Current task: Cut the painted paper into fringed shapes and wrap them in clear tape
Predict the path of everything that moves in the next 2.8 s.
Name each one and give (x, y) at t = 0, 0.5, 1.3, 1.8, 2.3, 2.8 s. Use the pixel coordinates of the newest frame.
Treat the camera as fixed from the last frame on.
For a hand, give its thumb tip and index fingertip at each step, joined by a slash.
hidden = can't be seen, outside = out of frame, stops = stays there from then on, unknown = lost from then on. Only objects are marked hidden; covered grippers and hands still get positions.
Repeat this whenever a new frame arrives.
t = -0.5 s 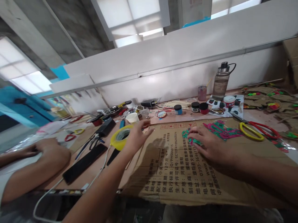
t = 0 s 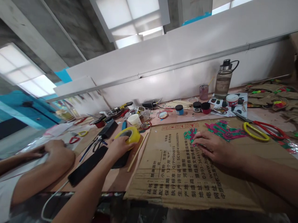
yellowish roll of clear tape: (128, 136) (150, 123) (184, 123) (189, 117) (194, 117) (185, 121)
left hand: (135, 142)/(127, 146) (134, 108)/(155, 114) (165, 108)/(171, 112) (187, 129)/(181, 115) (192, 136)/(192, 124) (196, 129)/(192, 124)
right hand: (198, 148)/(192, 147) (182, 141)/(176, 126) (190, 120)/(182, 124) (204, 100)/(191, 112) unknown

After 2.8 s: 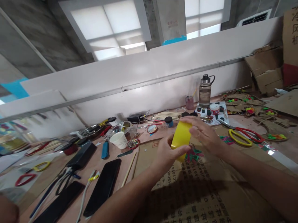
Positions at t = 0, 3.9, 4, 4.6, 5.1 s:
yellowish roll of clear tape: (181, 141) (169, 133) stops
left hand: (192, 146)/(186, 139) (185, 147)/(175, 138) stops
right hand: (188, 129)/(180, 122) (184, 137)/(182, 135) (184, 137)/(183, 136) (187, 135)/(184, 137) (190, 138)/(188, 140)

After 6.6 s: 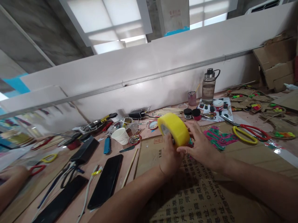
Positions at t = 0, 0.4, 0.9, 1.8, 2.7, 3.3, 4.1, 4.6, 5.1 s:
yellowish roll of clear tape: (174, 129) (188, 125) (188, 146) (181, 134) (176, 131) (170, 129) (173, 129) stops
left hand: (184, 145)/(175, 131) (189, 157)/(193, 162) (191, 163)/(191, 150) (194, 150)/(186, 144) (188, 144)/(182, 132) (183, 142)/(181, 136) (186, 142)/(178, 130) stops
right hand: (176, 147)/(179, 125) (202, 135)/(190, 116) (201, 148)/(181, 136) (192, 134)/(184, 122) (192, 130)/(189, 127) (193, 133)/(193, 135) (190, 126)/(188, 125) (190, 130)/(190, 134) (194, 129)/(193, 129)

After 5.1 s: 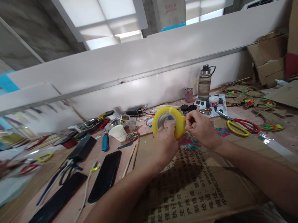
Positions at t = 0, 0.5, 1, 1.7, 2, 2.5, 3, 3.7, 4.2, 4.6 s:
yellowish roll of clear tape: (169, 123) (171, 124) (173, 125) (173, 127) (171, 129) (172, 130) (171, 131) (159, 136) (167, 141) (165, 138)
left hand: (182, 135)/(176, 124) (184, 138)/(177, 124) (181, 138)/(176, 135) (181, 141)/(175, 130) (180, 142)/(173, 134) (179, 143)/(173, 134) (180, 145)/(174, 135) (161, 152)/(161, 145) (179, 152)/(169, 148) (169, 145)/(162, 150)
right hand: (189, 123)/(189, 123) (194, 118)/(194, 117) (198, 111)/(201, 110) (183, 128)/(180, 121) (183, 129)/(185, 130) (185, 128)/(185, 128) (191, 120)/(190, 122) (189, 123)/(188, 125) (185, 131)/(184, 133) (187, 122)/(186, 125)

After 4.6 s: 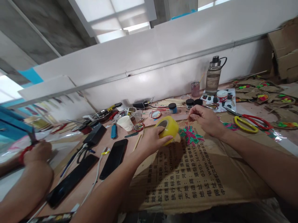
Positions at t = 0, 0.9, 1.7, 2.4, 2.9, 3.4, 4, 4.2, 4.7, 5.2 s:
yellowish roll of clear tape: (167, 129) hidden (161, 131) stops
right hand: (190, 115)/(190, 117) (181, 87)/(183, 88) (155, 88)/(153, 90) (156, 86)/(150, 88) (143, 80)/(148, 81) (141, 82)/(146, 84) (152, 90)/(153, 93) (150, 91)/(151, 93) (148, 89)/(149, 88) (162, 103)/(164, 95)

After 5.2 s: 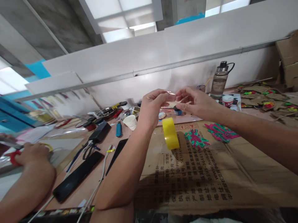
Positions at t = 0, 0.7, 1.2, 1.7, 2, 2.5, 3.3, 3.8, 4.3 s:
yellowish roll of clear tape: (170, 133) (170, 133) (171, 135) (171, 128) (169, 128) (168, 126) (172, 128) (175, 129) (175, 129)
left hand: (169, 95)/(172, 97) (170, 106)/(166, 94) (162, 120)/(170, 128) (157, 114)/(173, 116) (156, 113)/(170, 116) (160, 111)/(170, 117) (162, 114)/(173, 120) (148, 83)/(159, 92) (164, 81)/(165, 87)
right hand: (174, 106)/(176, 99) (173, 101)/(174, 101) (175, 111)/(176, 112) (189, 126)/(191, 129) (196, 130)/(198, 134) (194, 110)/(201, 114) (171, 100)/(176, 102) (166, 89)/(172, 88) (171, 86)/(174, 87)

